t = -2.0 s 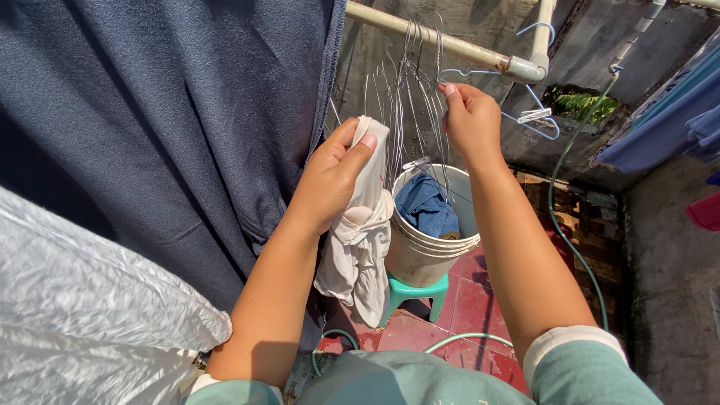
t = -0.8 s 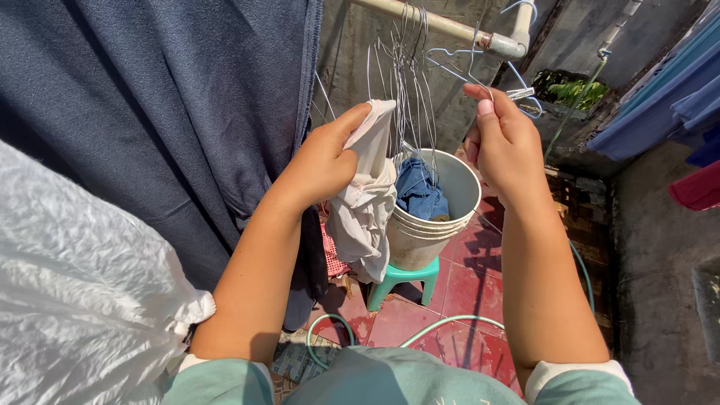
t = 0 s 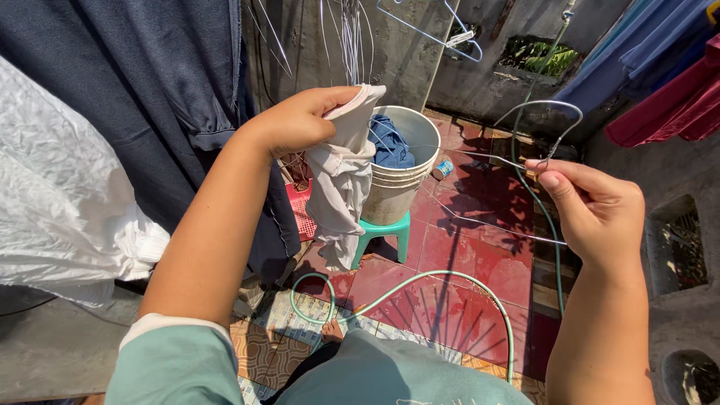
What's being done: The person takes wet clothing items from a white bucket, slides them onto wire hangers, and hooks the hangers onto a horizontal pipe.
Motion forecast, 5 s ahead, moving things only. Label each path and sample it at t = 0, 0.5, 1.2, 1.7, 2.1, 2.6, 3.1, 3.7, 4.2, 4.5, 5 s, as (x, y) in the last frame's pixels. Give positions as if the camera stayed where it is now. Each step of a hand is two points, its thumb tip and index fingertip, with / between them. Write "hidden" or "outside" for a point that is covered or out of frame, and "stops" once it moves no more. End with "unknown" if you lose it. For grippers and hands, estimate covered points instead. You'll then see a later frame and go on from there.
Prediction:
white shirt: (341, 180) (389, 290) outside outside outside outside outside outside outside outside outside
wire hanger: (495, 186) (481, 276) outside outside outside outside outside outside outside outside outside
left hand: (327, 136)/(377, 98) (383, 245)/(453, 240) (341, 336)/(429, 348) outside outside outside outside outside outside (253, 308)/(242, 290) (266, 351)/(258, 316)
right hand: (546, 174)/(542, 169) (521, 278)/(517, 266) outside outside outside outside outside outside outside outside outside

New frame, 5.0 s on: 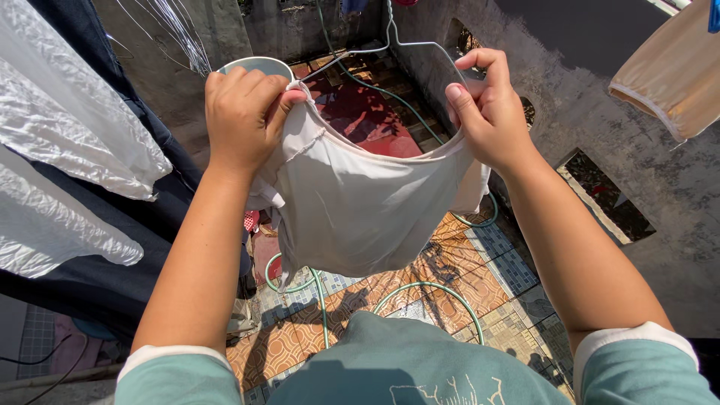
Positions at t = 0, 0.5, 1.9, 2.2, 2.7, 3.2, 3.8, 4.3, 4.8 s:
white shirt: (360, 202) (393, 193) outside outside outside hidden hidden hidden hidden
wire hanger: (382, 84) (432, 79) hidden hidden hidden hidden hidden hidden hidden
left hand: (304, 94)/(284, 91) (278, 140)/(283, 125) unknown
right hand: (451, 92)/(456, 79) (527, 76)/(515, 71) unknown

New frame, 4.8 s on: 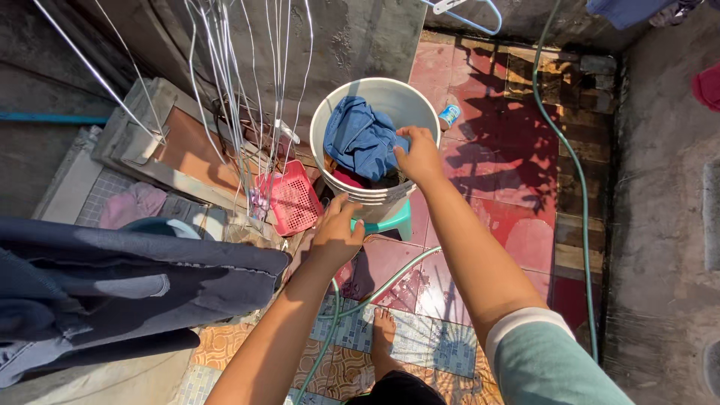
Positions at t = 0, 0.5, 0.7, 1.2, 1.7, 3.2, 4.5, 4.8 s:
blue garment: (362, 137) (353, 134) (352, 125) (350, 141) (355, 129) (366, 158) stops
olive green shirt: hidden (378, 96) (378, 96) (378, 96) hidden (386, 339) (148, 373) (167, 313)
wire hanger: hidden hidden hidden hidden hidden hidden (251, 73) (308, 83)
left hand: (359, 221)/(356, 203) (365, 187)/(356, 164) (362, 163)/(337, 148) (339, 155)/(330, 142) (364, 170)/(351, 150) (319, 322)/(329, 318) (36, 357)/(26, 351) outside
right hand: (396, 151)/(403, 132) (360, 147)/(360, 139) (355, 164)/(342, 142) (372, 132)/(380, 113) (370, 120)/(375, 120) (438, 322)/(436, 299) (233, 49)/(255, 46) (307, 31)/(314, 41)

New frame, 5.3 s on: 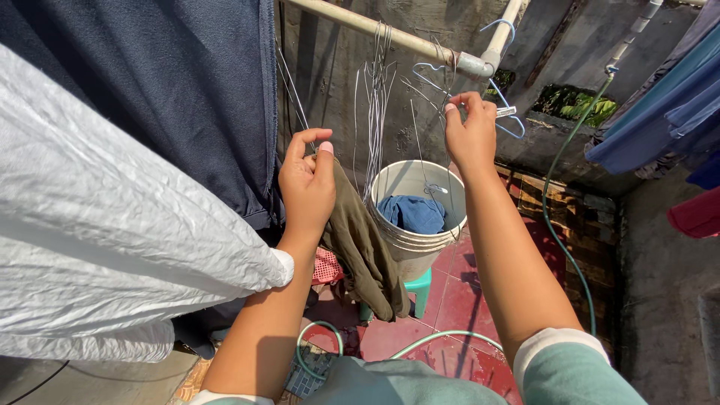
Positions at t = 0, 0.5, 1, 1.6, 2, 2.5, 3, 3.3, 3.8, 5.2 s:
olive green shirt: (362, 247) (346, 259) (329, 302) (346, 365) (362, 356) (438, 272) (503, 214) (485, 210) (469, 227) outside
wire hanger: (441, 141) (433, 134) (471, 191) (525, 288) (528, 270) (600, 188) (537, 134) (507, 130) (509, 132) outside
white clothespin: (436, 188) (434, 190) (446, 242) (413, 275) (454, 253) (494, 179) (503, 144) (497, 137) (492, 141) (464, 212)
left hand: (328, 145)/(329, 133) (335, 139)/(339, 129) (410, 252)/(407, 220) (401, 310)/(377, 307) (450, 272)/(430, 288) (505, 180)/(488, 201) (523, 141)/(502, 159) (517, 136)/(501, 150) (514, 146)/(490, 157) outside
right hand: (447, 107)/(458, 99) (455, 90)/(464, 97) (526, 158)/(532, 167) (604, 272)/(605, 285) (595, 269)/(594, 277) (643, 175)/(635, 171) (552, 123)/(545, 128) (525, 119)/(518, 124) (533, 118)/(526, 121) outside

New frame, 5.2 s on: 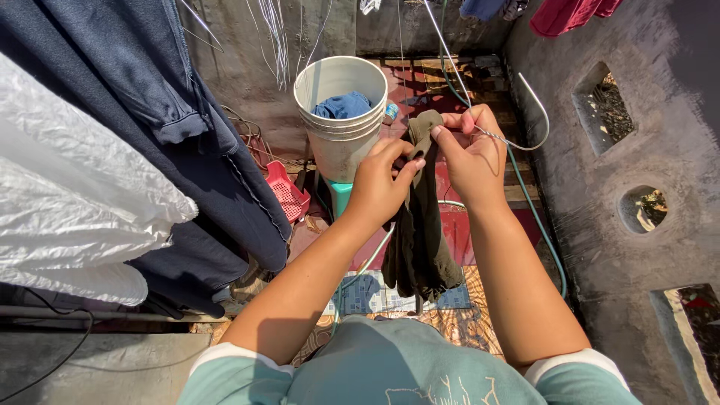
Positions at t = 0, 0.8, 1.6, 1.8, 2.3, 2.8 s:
olive green shirt: (421, 219) (437, 303) (434, 289) (420, 304) (509, 400) outside
wire hanger: (456, 101) (538, 313) (558, 319) (503, 245) (622, 390) outside
left hand: (425, 166)/(412, 155) (496, 207)/(481, 202) (497, 220)/(481, 207) (425, 171)/(419, 163) (563, 235)/(552, 226) outside
right hand: (440, 129)/(466, 129) (573, 304)/(551, 309) (500, 323)/(463, 301) (522, 350)/(525, 337) outside outside

